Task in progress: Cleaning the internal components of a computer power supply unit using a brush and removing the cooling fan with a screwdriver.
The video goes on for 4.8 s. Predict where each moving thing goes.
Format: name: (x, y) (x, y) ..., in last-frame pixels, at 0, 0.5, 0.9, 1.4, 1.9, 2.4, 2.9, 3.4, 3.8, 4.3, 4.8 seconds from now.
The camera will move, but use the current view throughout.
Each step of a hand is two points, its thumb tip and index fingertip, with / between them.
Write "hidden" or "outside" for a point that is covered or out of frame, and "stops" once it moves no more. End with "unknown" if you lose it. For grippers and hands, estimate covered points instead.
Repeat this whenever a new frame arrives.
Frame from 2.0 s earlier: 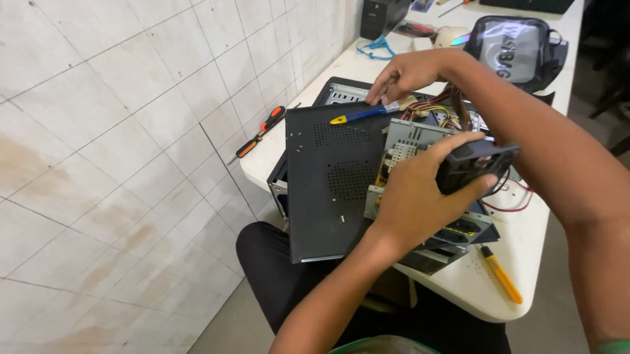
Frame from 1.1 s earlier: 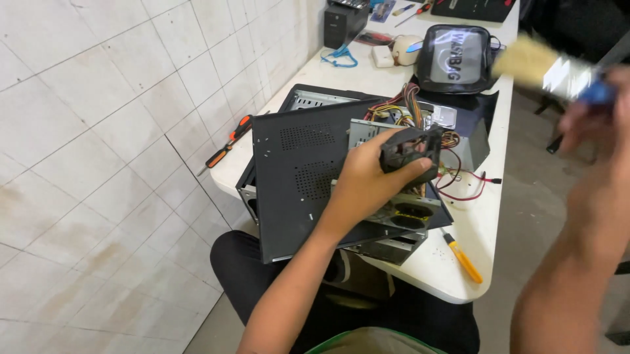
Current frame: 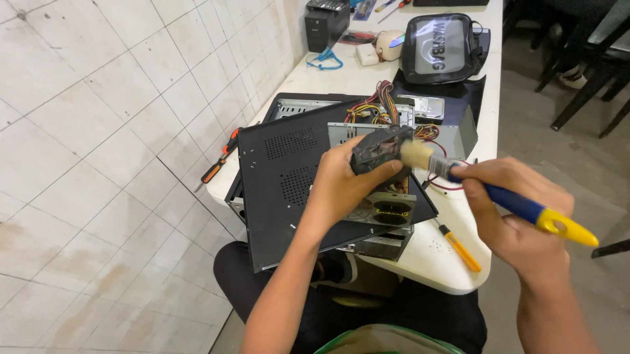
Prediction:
paintbrush with blue and yellow handle: (484, 185) (483, 180) (443, 207) (496, 182) (453, 224) (456, 213) (486, 197) (446, 209) (450, 225) (429, 217) (413, 211)
left hand: (397, 164)/(393, 149) (395, 167)/(393, 150) (384, 173)/(387, 142) (395, 171)/(392, 150) (381, 143)/(379, 162) (379, 141)/(376, 163) (370, 133)/(387, 148) (366, 127)/(384, 137) (367, 128)/(387, 132) (369, 129)/(386, 128) (366, 127)/(385, 121)
right hand: (468, 178)/(460, 176) (471, 169)/(462, 170) (432, 204)/(423, 198) (492, 175)/(479, 166) (443, 217)/(438, 216) (448, 207)/(440, 204) (474, 191)/(473, 188) (435, 206)/(427, 200) (435, 221)/(423, 211) (409, 211)/(405, 206) (397, 211)/(391, 205)

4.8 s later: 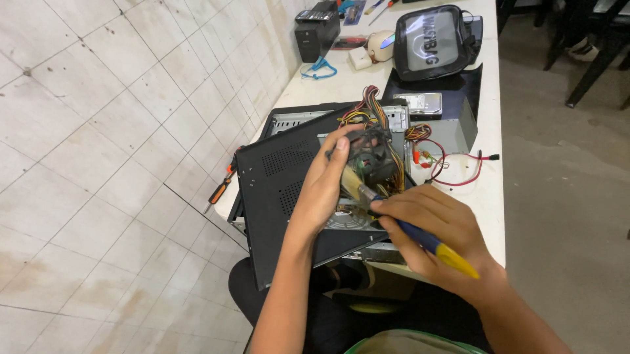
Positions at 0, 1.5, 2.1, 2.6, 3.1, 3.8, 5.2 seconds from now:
paintbrush with blue and yellow handle: (399, 216) (454, 201) (432, 193) (424, 193) (431, 195) (419, 195) (392, 218)
right hand: (382, 219)/(375, 213) (441, 197)/(439, 191) (422, 186)/(421, 182) (410, 195)/(406, 187) (416, 194)/(414, 186) (407, 193)/(403, 185) (379, 218)/(373, 208)

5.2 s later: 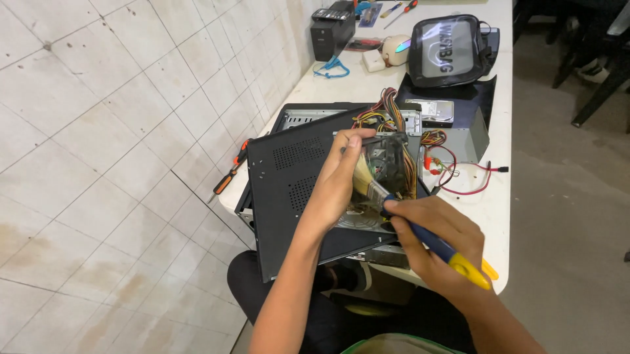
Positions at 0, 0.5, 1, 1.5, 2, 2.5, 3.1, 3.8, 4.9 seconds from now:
black cooling fan: (377, 165) (381, 164) (375, 168) (374, 168) (375, 169) (373, 168) (372, 158) (380, 179) (389, 195)
paintbrush with blue and yellow handle: (408, 219) (442, 220) (475, 199) (479, 190) (470, 212) (490, 220) (511, 187) (525, 191) (535, 186)
left hand: (355, 137)/(376, 135) (363, 132)/(382, 137) (357, 141)/(375, 139) (356, 142)/(372, 140) (357, 141)/(371, 137) (354, 143)/(368, 137) (385, 172)/(365, 129) (389, 195)/(375, 182) (384, 203)/(380, 196)
right hand: (395, 218)/(390, 209) (433, 212)/(424, 211) (468, 191)/(464, 186) (468, 181)/(468, 178) (454, 206)/(451, 199) (472, 204)/(457, 207) (499, 178)/(493, 178) (522, 177)/(506, 180) (533, 168)/(521, 174)

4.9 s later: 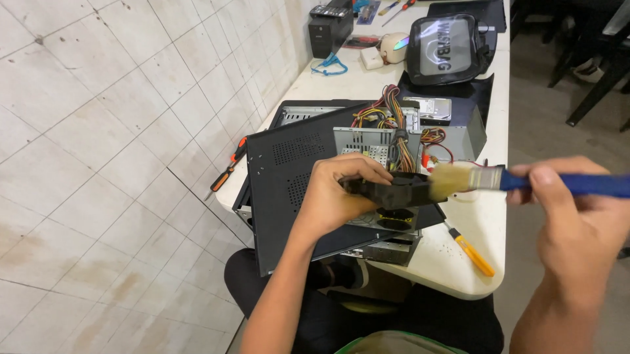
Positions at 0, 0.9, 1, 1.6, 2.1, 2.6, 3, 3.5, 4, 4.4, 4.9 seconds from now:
black cooling fan: (392, 191) (418, 194) (416, 197) (416, 209) (411, 209) (413, 207) (413, 200) (414, 199) (418, 202) (418, 200) (416, 205)
paintbrush with blue and yellow handle: (539, 182) (492, 170) (492, 176) (570, 201) (511, 210) (537, 210) (527, 288) (541, 294) (487, 274) (504, 277) (562, 251)
left hand: (387, 200)/(383, 192) (407, 244)/(408, 146) (411, 245)/(411, 145) (413, 247)/(422, 178) (415, 245)/(416, 178) (414, 244)/(416, 178) (414, 238)/(414, 181) (417, 238)/(414, 179) (418, 242)/(412, 172) (417, 245)/(408, 170) (411, 246)/(411, 174)
right hand: (537, 165)/(525, 170) (424, 215)/(470, 189) (430, 228)/(473, 195) (607, 195)/(571, 192) (487, 202)/(480, 205) (544, 208)/(537, 222) (521, 305)/(509, 278) (545, 314)/(535, 290) (486, 298)/(471, 267) (506, 299)/(498, 270) (587, 252)/(563, 247)

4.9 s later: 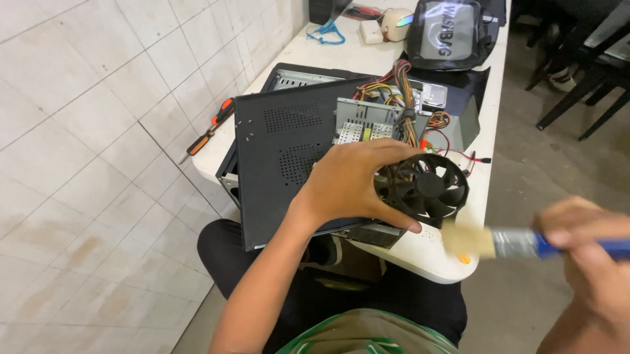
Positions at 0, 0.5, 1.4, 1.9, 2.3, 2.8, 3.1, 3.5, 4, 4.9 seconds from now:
paintbrush with blue and yellow handle: (556, 245) (573, 181) (575, 151) (503, 178) (498, 183) (540, 178) (516, 184) (527, 187) (518, 192) (543, 185)
left hand: (418, 230)/(422, 155) (425, 227)/(428, 162) (426, 226)/(431, 156) (430, 221)/(425, 154) (428, 222)/(429, 155) (430, 226)/(431, 161) (434, 223)/(412, 177) (435, 226)/(440, 165) (436, 224)/(430, 162) (429, 223)/(427, 155)
right hand: (582, 248)/(557, 241) (589, 174)/(580, 172) (546, 130)/(545, 139) (458, 179)/(459, 173) (458, 192)/(457, 181) (494, 179)/(496, 163) (497, 192)/(479, 178) (497, 193)/(493, 175) (491, 198)/(485, 189) (502, 175)/(508, 173)

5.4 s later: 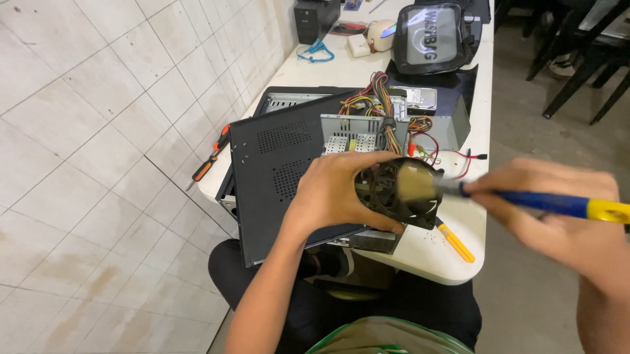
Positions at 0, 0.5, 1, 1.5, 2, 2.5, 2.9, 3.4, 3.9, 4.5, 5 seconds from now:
black cooling fan: (402, 192) (401, 191) (401, 192) (401, 188) (399, 190) (382, 149) (345, 136) (345, 138) (343, 143) (337, 131) (342, 135)
paintbrush with blue and yellow handle: (502, 196) (505, 190) (504, 166) (519, 222) (537, 166) (532, 147) (500, 152) (473, 202) (471, 193) (433, 147) (414, 179)
left hand: (400, 228)/(400, 163) (402, 227)/(401, 161) (400, 228)/(398, 158) (399, 226)/(398, 156) (398, 228)/(397, 156) (396, 192)/(363, 111) (365, 148)/(345, 105) (360, 141)/(349, 99) (357, 153)/(358, 98) (342, 143)/(359, 90) (338, 143)/(355, 100)
right hand: (475, 194)/(473, 189) (477, 191)/(468, 184) (478, 159)/(476, 165) (522, 222)/(505, 217) (537, 156)/(530, 158) (548, 144)/(534, 134) (500, 143)/(489, 138) (466, 206)/(453, 190) (462, 187)/(452, 180) (417, 142)/(417, 141) (398, 174)/(394, 167)

